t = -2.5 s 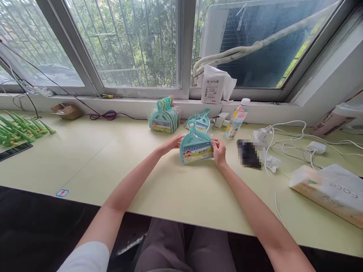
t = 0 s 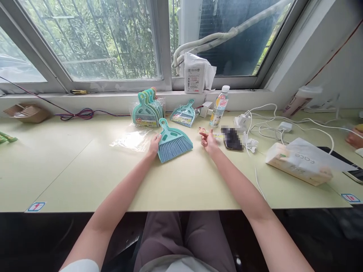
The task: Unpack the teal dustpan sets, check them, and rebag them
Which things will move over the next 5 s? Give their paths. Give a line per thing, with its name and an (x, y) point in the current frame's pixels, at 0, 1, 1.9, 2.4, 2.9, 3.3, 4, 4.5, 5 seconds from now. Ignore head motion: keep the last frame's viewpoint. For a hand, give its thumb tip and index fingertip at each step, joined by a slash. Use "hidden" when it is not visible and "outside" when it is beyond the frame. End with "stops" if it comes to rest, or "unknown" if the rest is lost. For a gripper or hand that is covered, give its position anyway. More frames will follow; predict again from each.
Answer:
teal dustpan: (173, 143) (171, 142) (166, 147) (189, 155) (189, 156) (190, 156) (182, 139) (164, 134) (172, 137)
teal hand brush with blue bristles: (172, 141) (196, 146) (199, 150) (190, 148) (189, 154) (190, 154) (182, 138) (164, 133) (172, 136)
colorful paper label card: (211, 135) (211, 140) (211, 140) (211, 140) (211, 140) (211, 140) (211, 140) (186, 143) (196, 127)
left hand: (162, 134)/(166, 134) (159, 134)/(163, 138) (154, 140)/(153, 143) (173, 147)/(174, 142) (170, 148)/(173, 144) (170, 147)/(175, 147) (179, 144)/(178, 138) (161, 136)/(159, 133) (166, 137)/(166, 135)
right hand: (209, 125)/(199, 134) (197, 128)/(192, 139) (195, 144)/(197, 142) (182, 146)/(184, 144) (182, 149)/(184, 148) (182, 150)/(184, 149) (196, 131)/(194, 130) (183, 145)/(184, 138) (195, 128)/(195, 123)

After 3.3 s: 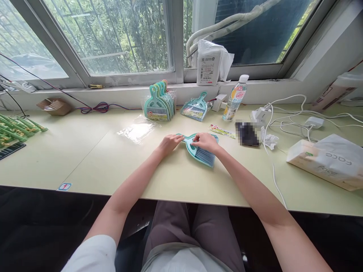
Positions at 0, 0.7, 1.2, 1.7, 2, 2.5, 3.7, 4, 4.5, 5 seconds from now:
teal dustpan: (200, 150) (192, 132) (174, 127) (182, 130) (185, 129) (184, 128) (182, 133) (179, 135) (187, 125) (193, 123)
teal hand brush with blue bristles: (200, 148) (192, 131) (174, 126) (182, 129) (183, 127) (183, 126) (181, 131) (178, 133) (186, 124) (192, 122)
colorful paper label card: (223, 131) (223, 131) (198, 135) (210, 117) (185, 136) (186, 133) (185, 135) (182, 138) (189, 129) (195, 126)
clear plastic bag: (137, 131) (137, 131) (137, 131) (137, 131) (137, 131) (137, 131) (150, 125) (155, 121) (163, 106) (171, 114)
left hand: (180, 140)/(185, 140) (189, 137)/(188, 131) (171, 129)/(170, 126) (177, 130)/(176, 128) (182, 133)/(182, 129) (183, 136)/(180, 128) (155, 127)/(156, 128) (163, 126)/(165, 126) (157, 119)/(145, 117) (178, 128)/(184, 128)
right hand: (192, 144)/(194, 143) (208, 125)/(205, 124) (193, 138)/(195, 131) (207, 121)/(206, 115) (185, 139)/(185, 129) (191, 132)/(196, 125) (190, 135)/(193, 131) (188, 137)/(190, 133) (193, 131)/(196, 129) (198, 130)/(201, 129)

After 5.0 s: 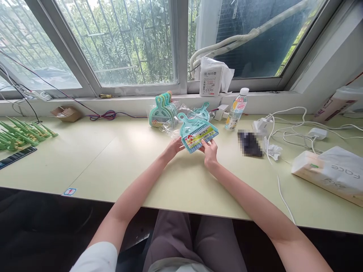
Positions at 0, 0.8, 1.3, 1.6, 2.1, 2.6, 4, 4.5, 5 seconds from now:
teal dustpan: (196, 132) (193, 128) (188, 132) (192, 130) (194, 132) (198, 133) (192, 129) (193, 130) (197, 127)
teal hand brush with blue bristles: (196, 131) (192, 127) (186, 131) (191, 129) (194, 131) (197, 132) (191, 129) (193, 129) (197, 126)
colorful paper label card: (200, 137) (196, 134) (192, 138) (196, 135) (196, 139) (200, 141) (195, 135) (196, 135) (200, 132)
clear plastic bag: (178, 125) (177, 125) (177, 126) (178, 123) (186, 123) (193, 121) (185, 119) (186, 121) (192, 120)
left hand: (182, 137)/(188, 137) (184, 136)/(192, 138) (174, 131)/(179, 131) (186, 138)/(179, 128) (190, 140)/(186, 133) (193, 144)/(189, 136) (174, 129)/(183, 130) (184, 135)/(190, 134) (181, 135)/(185, 133)
right hand: (201, 139)/(205, 137) (199, 136)/(203, 133) (195, 139)/(199, 136) (197, 139)/(202, 136) (207, 134)/(209, 134) (209, 129)/(208, 134) (201, 135)/(203, 134) (202, 136)/(204, 135) (205, 134)/(206, 131)

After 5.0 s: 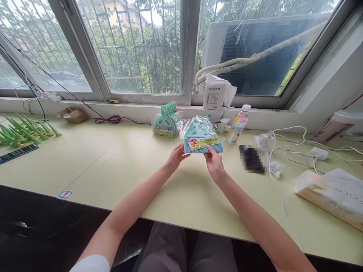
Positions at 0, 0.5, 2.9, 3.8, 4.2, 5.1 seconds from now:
teal dustpan: (201, 138) (204, 138) (191, 141) (201, 139) (196, 139) (184, 142)
teal hand brush with blue bristles: (201, 137) (204, 137) (190, 140) (201, 137) (196, 138) (184, 140)
colorful paper label card: (203, 143) (206, 144) (193, 147) (203, 144) (199, 145) (187, 147)
clear plastic bag: (196, 131) (202, 133) (188, 136) (200, 136) (195, 141) (186, 143)
left hand: (185, 145)/(188, 143) (189, 147)/(188, 151) unknown
right hand: (208, 145)/(209, 143) (209, 146)/(212, 146) (199, 148)/(199, 145) (204, 146)/(208, 143) (201, 148)/(203, 144) (191, 152)/(193, 145)

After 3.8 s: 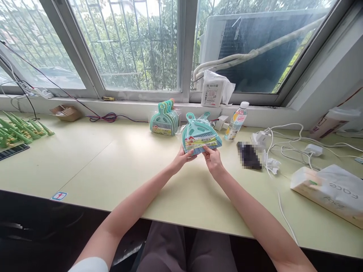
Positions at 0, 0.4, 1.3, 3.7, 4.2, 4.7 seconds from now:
teal dustpan: (200, 136) (195, 137) (183, 140) (166, 162) (167, 159) (189, 137)
teal hand brush with blue bristles: (199, 134) (194, 135) (182, 138) (165, 160) (166, 158) (189, 136)
colorful paper label card: (201, 141) (197, 142) (185, 145) (173, 168) (172, 167) (192, 144)
clear plastic bag: (199, 134) (193, 139) (184, 141) (172, 166) (171, 165) (190, 143)
left hand: (194, 149)/(193, 140) (164, 134)/(178, 129) unknown
right hand: (203, 144)/(206, 141) (200, 145)/(202, 141) (190, 150)/(191, 143) (178, 167)/(178, 155) (176, 167)/(176, 158) (194, 148)/(196, 142)

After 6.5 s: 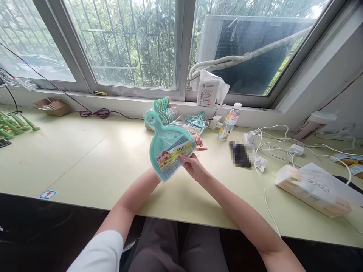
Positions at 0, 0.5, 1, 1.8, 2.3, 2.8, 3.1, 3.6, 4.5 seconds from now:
teal dustpan: (169, 149) (191, 131) (194, 127) (203, 122) (197, 127) (195, 130) (185, 131) (182, 139) (180, 141)
teal hand brush with blue bristles: (168, 147) (191, 130) (194, 127) (202, 121) (197, 126) (195, 129) (184, 131) (182, 137) (180, 140)
colorful paper label card: (175, 155) (192, 137) (196, 136) (204, 130) (199, 138) (197, 140) (187, 140) (183, 145) (182, 147)
clear plastic bag: (172, 150) (191, 135) (194, 133) (203, 129) (198, 133) (196, 134) (185, 136) (182, 143) (181, 146)
right hand: (180, 154)/(180, 147) (194, 143)/(196, 135) (199, 141)/(200, 132) (205, 137)/(206, 129) (202, 141)/(201, 132) (201, 141)/(199, 136) (200, 141)/(197, 142) (195, 149)/(198, 134) (197, 150)/(197, 140)

